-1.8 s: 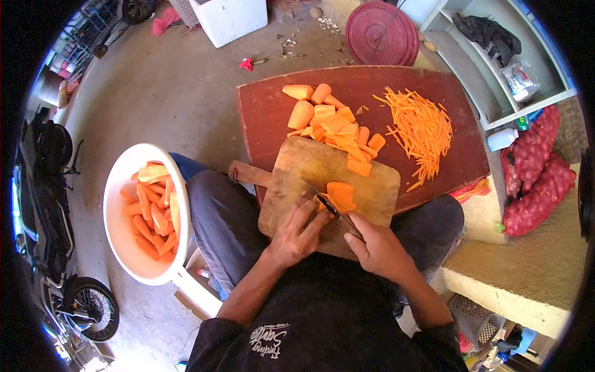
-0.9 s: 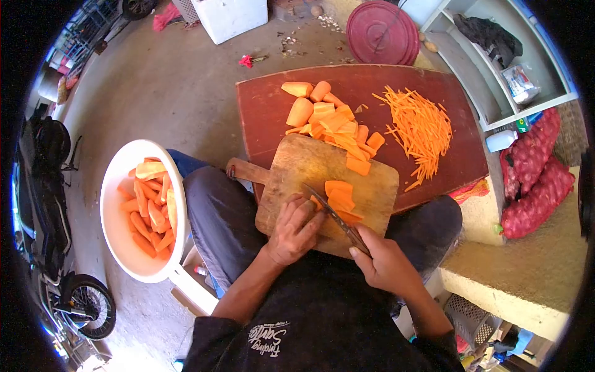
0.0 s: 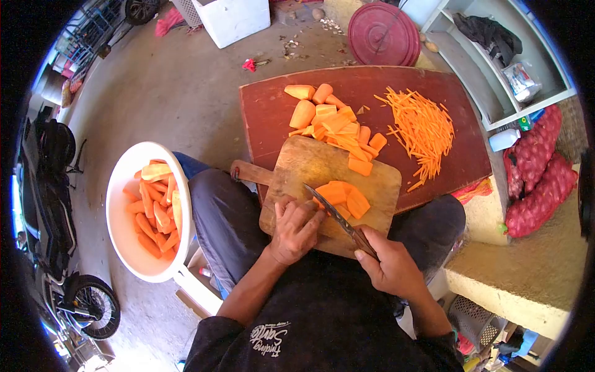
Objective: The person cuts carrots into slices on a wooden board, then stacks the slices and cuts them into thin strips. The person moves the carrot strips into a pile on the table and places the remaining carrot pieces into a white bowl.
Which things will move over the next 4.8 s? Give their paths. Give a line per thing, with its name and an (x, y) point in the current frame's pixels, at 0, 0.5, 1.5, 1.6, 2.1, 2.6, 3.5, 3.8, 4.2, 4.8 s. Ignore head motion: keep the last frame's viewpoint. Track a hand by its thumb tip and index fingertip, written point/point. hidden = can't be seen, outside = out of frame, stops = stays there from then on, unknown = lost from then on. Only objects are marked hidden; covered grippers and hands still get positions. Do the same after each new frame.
cleaver with wooden handle: (338, 217) (331, 214) (338, 225) (337, 224) (348, 199) (388, 234) (380, 160) (393, 159) (417, 130) (415, 134)
sliced carrot piece: (319, 205) (320, 206) (317, 205) (317, 205) (326, 202) (344, 194) (355, 122) (359, 123) (365, 121) hidden
left hand: (313, 223)/(323, 211) (314, 222)/(324, 211) (314, 223)/(321, 212) (314, 224)/(321, 212) (326, 214)/(319, 191) (336, 204)/(333, 174) (337, 140)/(339, 123) (336, 138)/(347, 124) (353, 122)/(355, 113) (365, 139)/(364, 126)
right hand: (356, 256)/(359, 229) (341, 235)/(342, 215) (350, 259)/(354, 237) (348, 257)/(352, 235) (367, 234)/(363, 212) (410, 266)/(405, 243) (400, 181)/(391, 163) (412, 184)/(405, 166) (428, 157)/(425, 147) (421, 157)/(418, 145)

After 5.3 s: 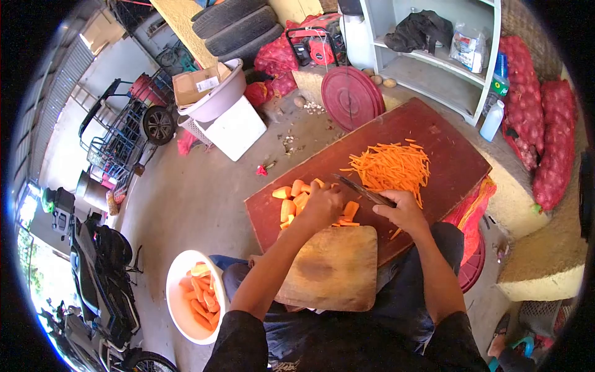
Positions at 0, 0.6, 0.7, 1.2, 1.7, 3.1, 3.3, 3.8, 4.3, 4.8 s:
cleaver with wooden handle: (364, 191) (330, 230) (326, 245) (329, 280) (332, 286) (324, 282) (324, 274) (323, 281) (315, 274) (322, 283)
left hand: (337, 209)/(339, 203) (302, 273)/(297, 262) (304, 277)/(298, 266) (305, 279)/(305, 266) (307, 290)/(308, 269) (308, 289)/(306, 270) stops
right hand: (375, 210)/(376, 200) (353, 247)/(348, 238) (349, 268)/(346, 257) (341, 300)/(341, 283) (349, 312)/(349, 288) (338, 304)/(338, 285) (333, 289)/(331, 272) (338, 305)/(336, 282) (327, 288)/(323, 273) (335, 308)/(335, 287)

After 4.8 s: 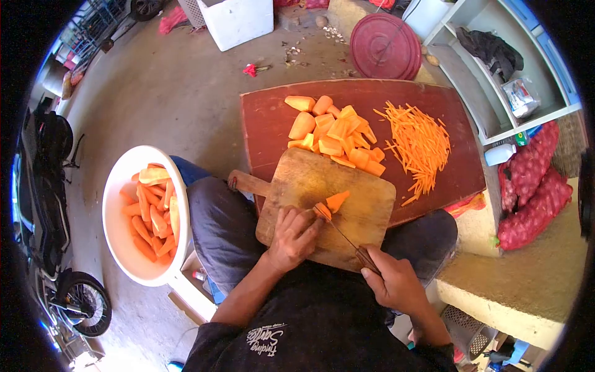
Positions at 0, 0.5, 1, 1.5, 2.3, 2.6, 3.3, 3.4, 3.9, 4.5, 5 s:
cleaver with wooden handle: (349, 239) (343, 222) (344, 240) (345, 235) (337, 205) (338, 217) (329, 226) (324, 221) (348, 199) (392, 216) (367, 212)
small carrot chunk: (320, 212) (320, 213) (319, 214) (320, 214) (320, 215) (319, 214) (318, 214) (319, 214) (327, 208) (344, 193) (347, 169)
left hand: (312, 235)/(321, 217) (310, 232)/(321, 216) (311, 237)/(319, 219) (310, 232)/(320, 217) (310, 229)/(321, 218) (309, 227)/(320, 217) (310, 233)/(317, 220) (309, 230)/(316, 219) (320, 220)/(324, 200) (332, 212)/(335, 186) (338, 193)/(345, 166)
right hand: (362, 274)/(366, 248) (357, 251)/(358, 234) (356, 266)/(356, 246) (357, 265)/(359, 241) (361, 222)/(353, 217) (363, 248)/(360, 235) (342, 250)/(343, 232) (337, 246)/(339, 227) (371, 221)/(358, 214) (408, 230)/(395, 224) (382, 218)/(366, 215)

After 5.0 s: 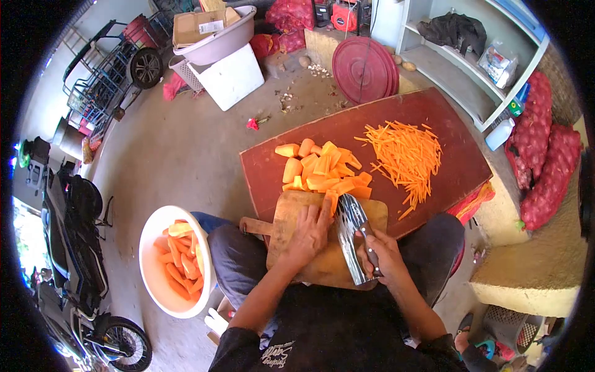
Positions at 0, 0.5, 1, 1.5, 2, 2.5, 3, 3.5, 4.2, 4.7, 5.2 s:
cleaver with wooden handle: (355, 232) (366, 198) (377, 188) (373, 191) (370, 194) (345, 225) (335, 257) (332, 250) (321, 234) (327, 243) (326, 242)
small carrot chunk: (332, 199) (329, 162) hidden hidden hidden hidden hidden hidden hidden hidden hidden
thick carrot chunk: (292, 170) (292, 170) (292, 170) (292, 166) (280, 179) (310, 230) (306, 233) stops
left hand: (330, 221)/(328, 197) (325, 188)/(325, 168) (292, 153)/(292, 141) (299, 167)/(287, 148) (283, 186)/(274, 165) (314, 243)/(308, 228) (309, 247)/(308, 232) (307, 250)/(310, 231) (311, 246)/(310, 230) (312, 256)/(309, 231) (312, 249)/(309, 232)
right hand: (368, 236)/(356, 235) (380, 207)/(372, 204) (386, 205)/(379, 201) (382, 210)/(376, 204) (379, 212)/(372, 206) (357, 247)/(352, 236) (354, 288)/(351, 264) (347, 279)/(346, 255) (334, 254)/(331, 241) (347, 270)/(345, 253) (334, 260)/(336, 247)

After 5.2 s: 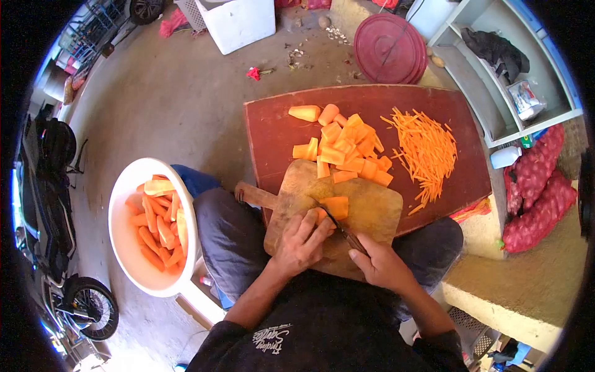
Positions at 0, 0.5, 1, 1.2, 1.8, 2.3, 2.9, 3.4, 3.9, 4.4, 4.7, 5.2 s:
cleaver with wooden handle: (342, 230) (351, 237) (338, 229) (340, 227) (343, 241) (338, 246) (339, 242) (365, 245) (353, 247) (352, 251) (353, 250) (340, 235)
left hand: (324, 235)/(329, 218) (320, 232)/(324, 216) (325, 228)/(326, 216) (322, 228)/(323, 215) (315, 232)/(321, 220) (311, 228)/(316, 220) (313, 229)/(322, 219) (317, 230)/(327, 221) (319, 230)/(327, 218) (316, 238)/(327, 219) (316, 236)/(325, 220) (315, 231)/(327, 221)
right hand: (351, 253)/(351, 236) (369, 272)/(366, 252) (346, 250)/(346, 234) (356, 255)/(353, 241) (355, 272)/(357, 249) (348, 273)/(349, 250) (354, 272)/(353, 247) (377, 290)/(376, 260) (363, 280)/(363, 257) (365, 279)/(363, 257) (364, 276)/(362, 251) (350, 260)/(351, 246)

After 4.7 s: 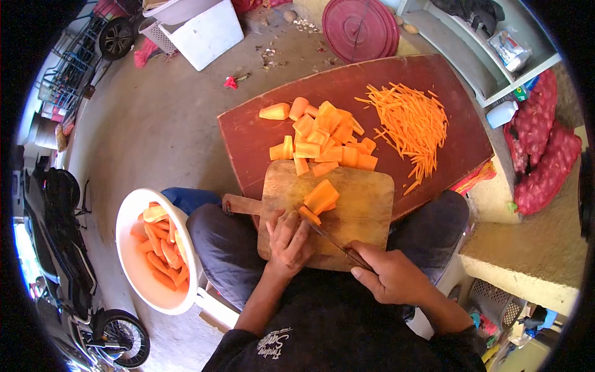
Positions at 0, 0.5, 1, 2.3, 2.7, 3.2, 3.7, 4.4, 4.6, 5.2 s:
cleaver with wooden handle: (338, 246) (327, 230) (332, 232) (331, 231) (329, 238) (316, 224) (326, 237) (323, 231) (328, 226) (343, 235)
right hand: (354, 271)/(348, 245) (340, 255)/(340, 240) (352, 262)/(348, 244) (350, 262)/(348, 240) (347, 265)/(342, 242) (329, 248)/(331, 234) (345, 266)/(344, 247) (340, 258)/(342, 243) (341, 249)/(342, 238) (357, 258)/(362, 252)

